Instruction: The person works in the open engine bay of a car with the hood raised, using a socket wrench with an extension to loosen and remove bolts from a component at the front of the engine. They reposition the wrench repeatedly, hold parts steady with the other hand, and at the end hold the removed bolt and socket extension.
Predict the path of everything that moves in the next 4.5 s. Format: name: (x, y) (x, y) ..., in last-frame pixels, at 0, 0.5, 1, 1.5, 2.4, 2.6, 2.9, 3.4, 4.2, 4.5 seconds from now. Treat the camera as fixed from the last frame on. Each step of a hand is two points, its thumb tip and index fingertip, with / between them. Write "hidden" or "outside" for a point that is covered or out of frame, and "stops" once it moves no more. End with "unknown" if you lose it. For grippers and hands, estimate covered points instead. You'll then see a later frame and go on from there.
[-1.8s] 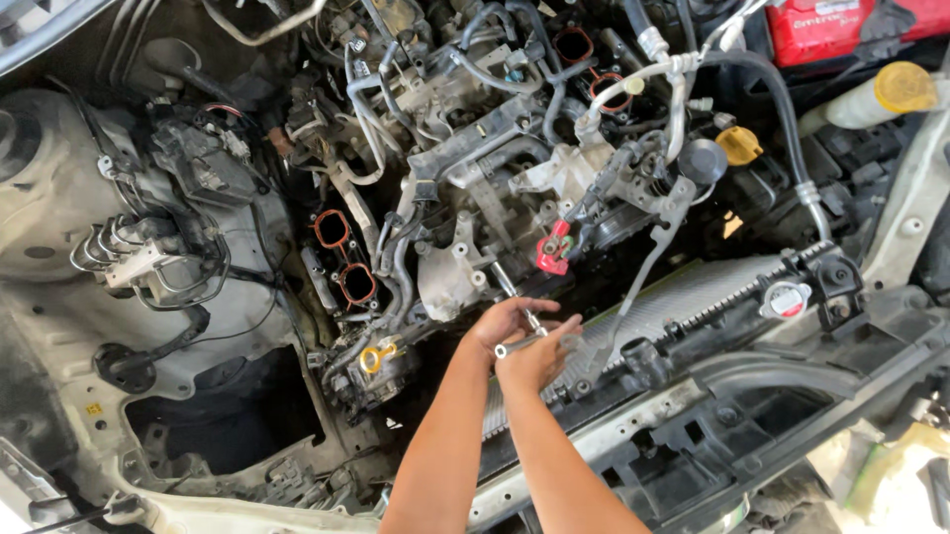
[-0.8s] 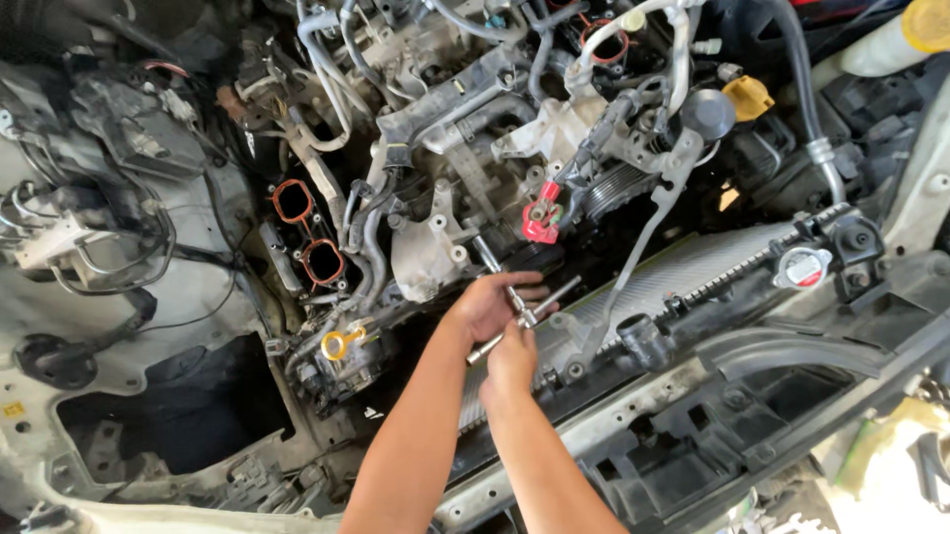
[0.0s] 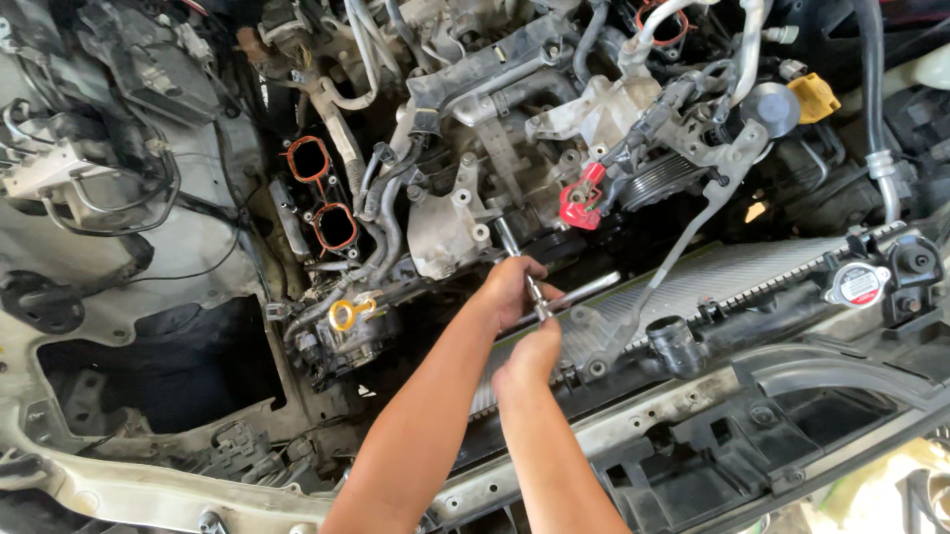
left hand: (540, 264)/(549, 274) (533, 252)/(541, 271) (532, 261)/(532, 286) (534, 261)/(537, 278) (531, 258)/(536, 272) stops
right hand: (547, 303)/(532, 285) (541, 302)/(530, 308) (533, 310)/(544, 296) (550, 307)/(548, 294) (532, 311)/(548, 298) (533, 310)/(546, 295) (558, 309)/(544, 301) (541, 308)/(542, 298) (554, 313)/(544, 296) (565, 311)/(539, 309)

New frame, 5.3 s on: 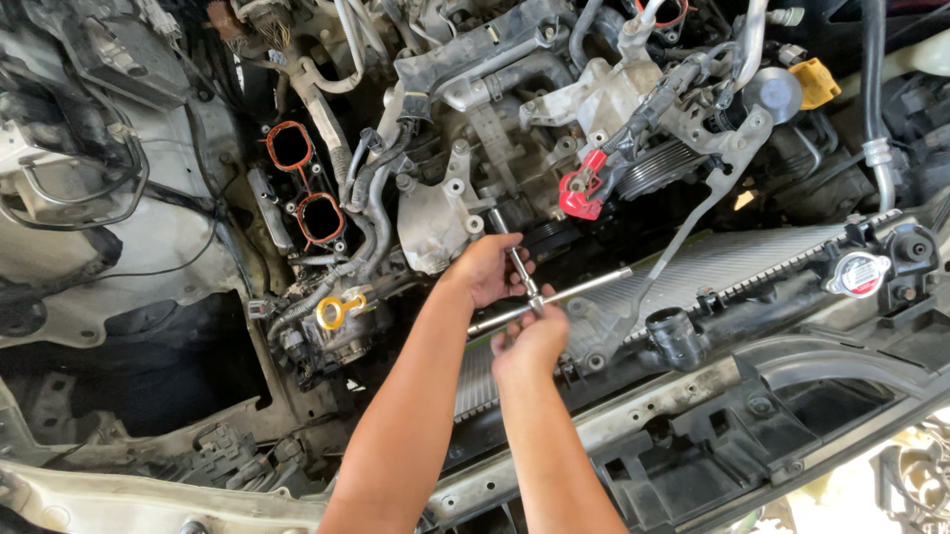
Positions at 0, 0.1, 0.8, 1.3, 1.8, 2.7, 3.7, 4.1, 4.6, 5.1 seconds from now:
chrome T-handle socket wrench with extension: (530, 286) (530, 287) (529, 285) (528, 286) (526, 290) (517, 304) (460, 311) (460, 313) (457, 312) (476, 290)
left hand: (520, 234)/(525, 253) (521, 233)/(526, 254) (522, 234)/(529, 254) (523, 233)/(525, 253) (520, 233)/(516, 253) (525, 249)/(528, 278) (454, 248)/(460, 266) (453, 255)/(460, 277) (454, 248)/(463, 275) (465, 243)/(475, 259)
right hand: (545, 305)/(544, 289) (557, 306)/(544, 288) (539, 298)/(525, 290) (529, 304)/(541, 275) (546, 296)/(538, 297) (529, 300)/(518, 299) (455, 292)/(449, 304) (456, 299)/(453, 313) (451, 300)/(449, 315) (463, 283)/(470, 281)

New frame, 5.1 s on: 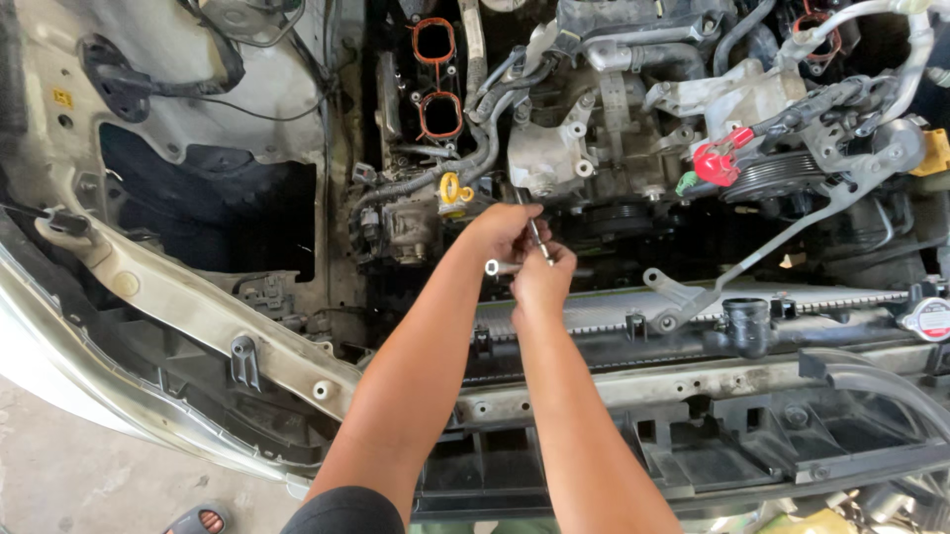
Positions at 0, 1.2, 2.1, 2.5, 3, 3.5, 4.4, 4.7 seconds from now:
chrome T-handle socket wrench with extension: (542, 249) (535, 256) (533, 261) (523, 260) (526, 257) (531, 255) (532, 246) (527, 243)
left hand: (547, 203)/(551, 221) (541, 233)/(527, 250) (547, 224)/(545, 235) (544, 228)/(544, 236) (545, 224)/(551, 235) (547, 223)/(552, 233) (548, 223)/(545, 238) (547, 221)/(553, 233)
right hand: (534, 237)/(539, 239) (523, 273)/(536, 282) (558, 275)/(582, 270) (523, 269)/(530, 271) (503, 272)/(542, 262) (501, 268)/(529, 286) (529, 270)/(544, 261) (519, 273)/(521, 268)

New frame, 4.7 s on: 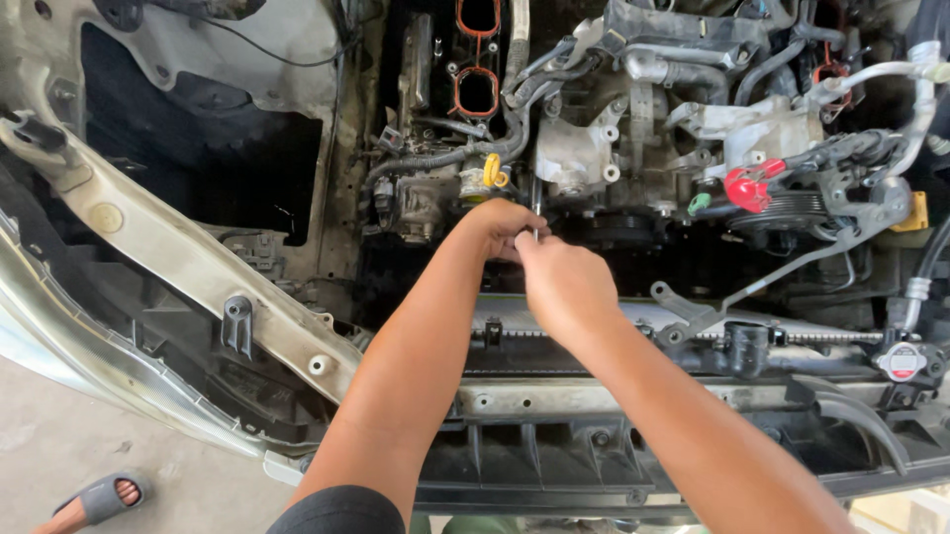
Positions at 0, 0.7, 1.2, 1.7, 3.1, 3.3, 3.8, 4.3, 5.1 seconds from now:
chrome T-handle socket wrench with extension: (534, 237) (537, 248) (540, 248) (539, 208) (536, 249) (530, 250) stops
left hand: (553, 219)/(556, 232) (554, 220)/(561, 229) (552, 225)/(557, 239) (552, 220)/(552, 223) (547, 224)/(528, 241) (538, 226)/(518, 221) (552, 218)/(540, 224) (543, 217)/(543, 225) (545, 207)/(548, 220)
right hand: (529, 267)/(530, 262) (507, 256)/(562, 236) (520, 254)/(572, 276) (533, 259)/(542, 246) (525, 247)/(545, 270) (509, 256)/(537, 269) (546, 256)/(546, 255) (497, 287)/(508, 268) (530, 276)/(553, 256)

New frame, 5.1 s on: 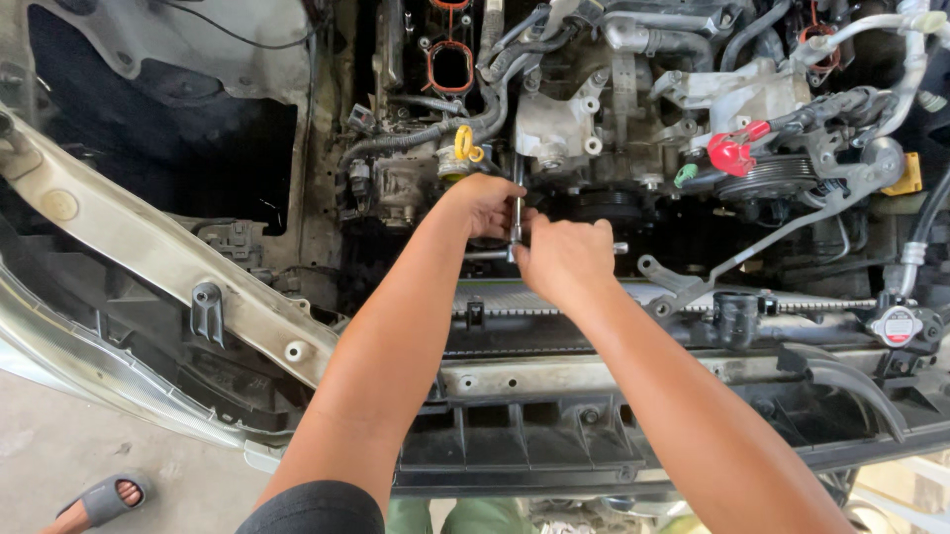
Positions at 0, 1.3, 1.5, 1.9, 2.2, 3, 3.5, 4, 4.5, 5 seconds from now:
chrome T-handle socket wrench with extension: (515, 234) (524, 234) (537, 236) (519, 233) (517, 231) (521, 233) (517, 232) (519, 235) stops
right hand: (515, 256)/(538, 235) (487, 249)/(505, 244) (506, 253)/(548, 237) (509, 249)/(531, 262) (507, 242)/(520, 254) (483, 272)/(496, 264) (499, 272)/(504, 251) (490, 260)/(555, 247) (538, 246)/(559, 231) (513, 242)/(529, 236)

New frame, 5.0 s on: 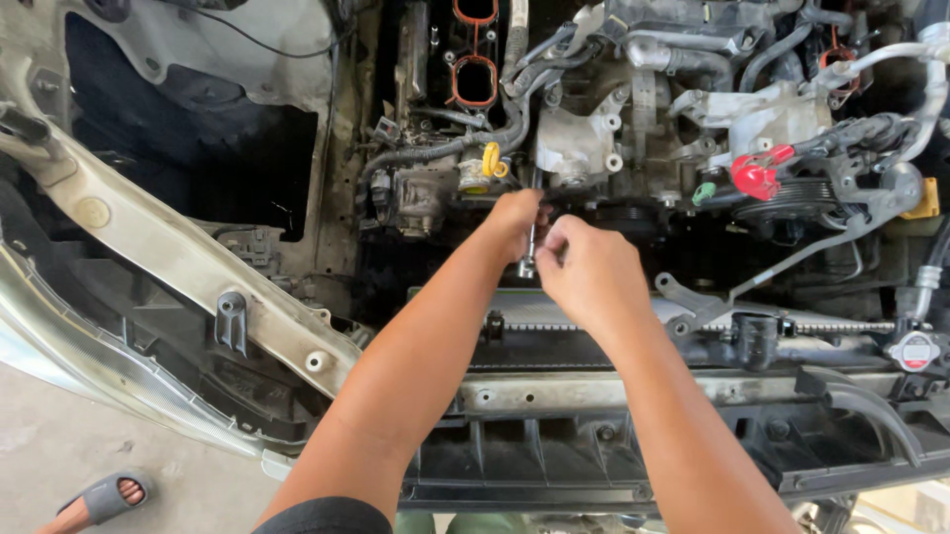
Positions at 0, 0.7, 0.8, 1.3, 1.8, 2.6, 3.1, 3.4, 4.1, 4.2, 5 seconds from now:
chrome T-handle socket wrench with extension: (528, 252) (535, 244) (535, 240) (534, 251) (534, 254) (543, 255) (533, 253) (539, 233) (539, 247) (539, 246) (533, 232)
left hand: (547, 183)/(557, 203) (549, 213)/(539, 228) (547, 214)/(535, 230) (544, 211)/(528, 228) (546, 224)/(522, 235) (552, 215)/(550, 224) (548, 222)/(519, 234) (545, 221)/(525, 233) (548, 214)/(540, 220) (550, 214)/(545, 225) (560, 210)/(543, 217)
right hand: (532, 257)/(548, 251) (494, 293)/(500, 276) (503, 292)/(511, 276) (542, 281)/(548, 279) (552, 279)/(563, 271) (524, 287)/(552, 258) (527, 283)/(551, 275) (550, 271)/(551, 262) (506, 280)/(511, 268) (517, 280)/(526, 273) (521, 268)/(546, 256)

